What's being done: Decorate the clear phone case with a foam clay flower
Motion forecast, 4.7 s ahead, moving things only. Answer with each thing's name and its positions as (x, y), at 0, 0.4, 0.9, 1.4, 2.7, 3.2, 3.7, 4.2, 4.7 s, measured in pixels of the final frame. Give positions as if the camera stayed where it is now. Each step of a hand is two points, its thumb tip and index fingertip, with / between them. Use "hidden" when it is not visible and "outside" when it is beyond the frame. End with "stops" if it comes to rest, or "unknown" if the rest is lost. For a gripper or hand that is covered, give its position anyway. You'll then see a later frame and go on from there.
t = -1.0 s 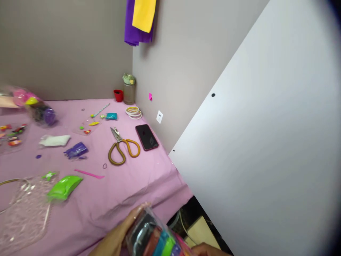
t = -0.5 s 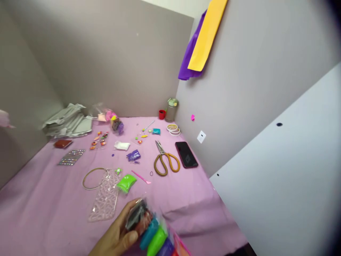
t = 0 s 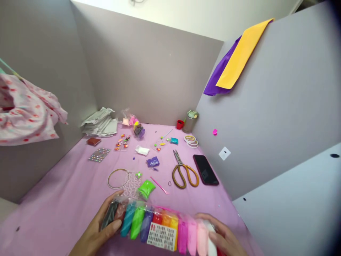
clear pack of multicolored foam clay: (159, 228) (148, 224) (148, 226) (154, 235) (156, 242) (150, 247) (151, 241) (150, 238) (151, 236)
red clay packet: (222, 252) (208, 250) outside outside (222, 255) outside (211, 249) (209, 248) (204, 244)
left hand: (121, 212)/(122, 191) (110, 213)/(111, 194) (114, 214)/(114, 196) (119, 225)/(118, 198) (103, 233)/(109, 206) unknown
right hand: (205, 226)/(193, 217) (192, 218)/(183, 212) (195, 224)/(186, 216) (200, 246)/(191, 221) outside/(194, 239) outside/(193, 241) (192, 255)/(186, 239) (192, 253)/(184, 235) (191, 255)/(181, 235)

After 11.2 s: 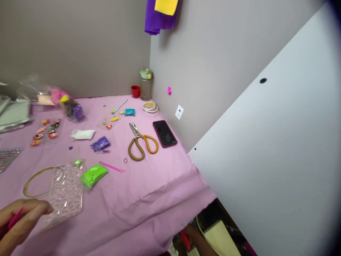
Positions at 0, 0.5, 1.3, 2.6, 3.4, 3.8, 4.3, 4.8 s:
red clay packet: hidden (144, 208) (62, 142) (96, 123) stops
lime green clay packet: (94, 175) (94, 175) (94, 175) (94, 175) (94, 175) (96, 174) (75, 155) (96, 167)
magenta plastic sculpting tool: hidden (50, 178) (59, 159) (64, 152) (99, 128) (99, 139) (89, 143) (97, 156)

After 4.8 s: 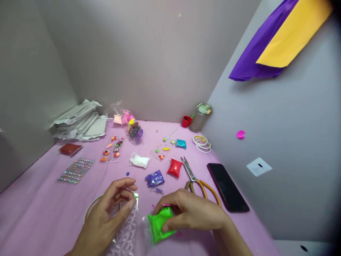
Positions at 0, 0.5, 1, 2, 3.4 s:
red clay packet: (175, 168) (175, 168) (175, 168) (180, 175) (180, 176)
lime green clay packet: (160, 225) (194, 164) (201, 167) stops
magenta plastic sculpting tool: (162, 206) (203, 162) (210, 164) hidden hidden
right hand: (160, 234)/(155, 220) (199, 161)/(197, 159) (202, 161)/(204, 155) (179, 175)/(182, 165) (181, 145)/(183, 141)

